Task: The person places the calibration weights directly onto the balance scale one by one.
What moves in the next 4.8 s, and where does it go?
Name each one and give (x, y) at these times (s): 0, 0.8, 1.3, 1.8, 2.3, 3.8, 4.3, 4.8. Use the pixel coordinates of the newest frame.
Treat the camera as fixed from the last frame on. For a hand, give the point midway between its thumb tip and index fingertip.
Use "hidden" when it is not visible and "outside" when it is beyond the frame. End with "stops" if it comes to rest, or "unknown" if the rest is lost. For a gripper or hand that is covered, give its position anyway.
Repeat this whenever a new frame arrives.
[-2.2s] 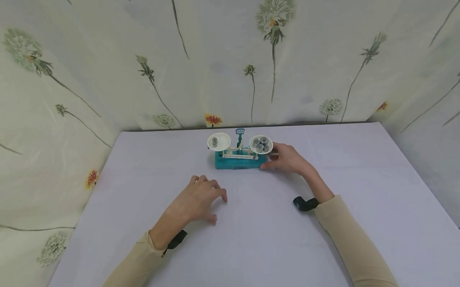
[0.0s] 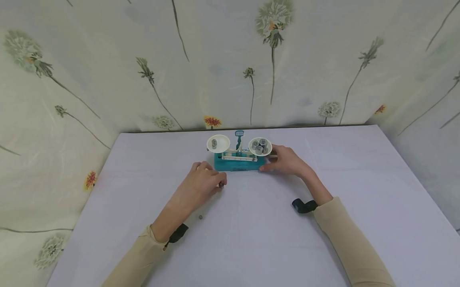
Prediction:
larger silver calibration weight: (219, 186) (221, 166) (218, 157) (218, 148) (219, 146) hidden (219, 147) (219, 147)
left hand: (231, 186) (232, 168) (231, 158) (229, 148) (230, 146) (228, 147) (229, 156) (229, 165)

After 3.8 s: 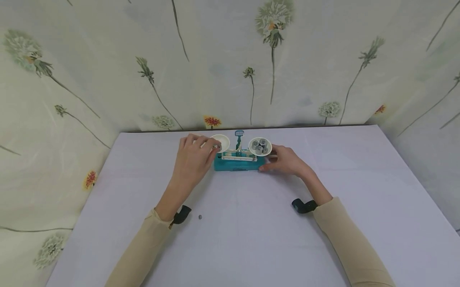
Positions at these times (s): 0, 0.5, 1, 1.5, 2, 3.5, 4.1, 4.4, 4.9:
left hand: (227, 147) (229, 155) (229, 165) (229, 170) (229, 175) (218, 202) (214, 205) (210, 210) (211, 204)

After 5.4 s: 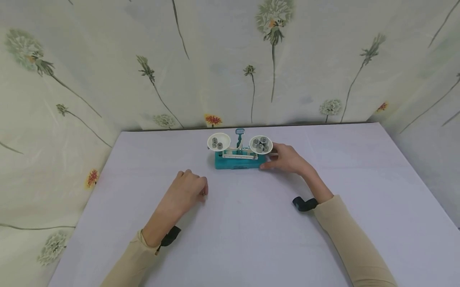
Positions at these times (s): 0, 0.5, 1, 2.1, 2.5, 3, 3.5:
left hand: (214, 195) (219, 184) (222, 177) (227, 149) (226, 143) (231, 137) (230, 138)

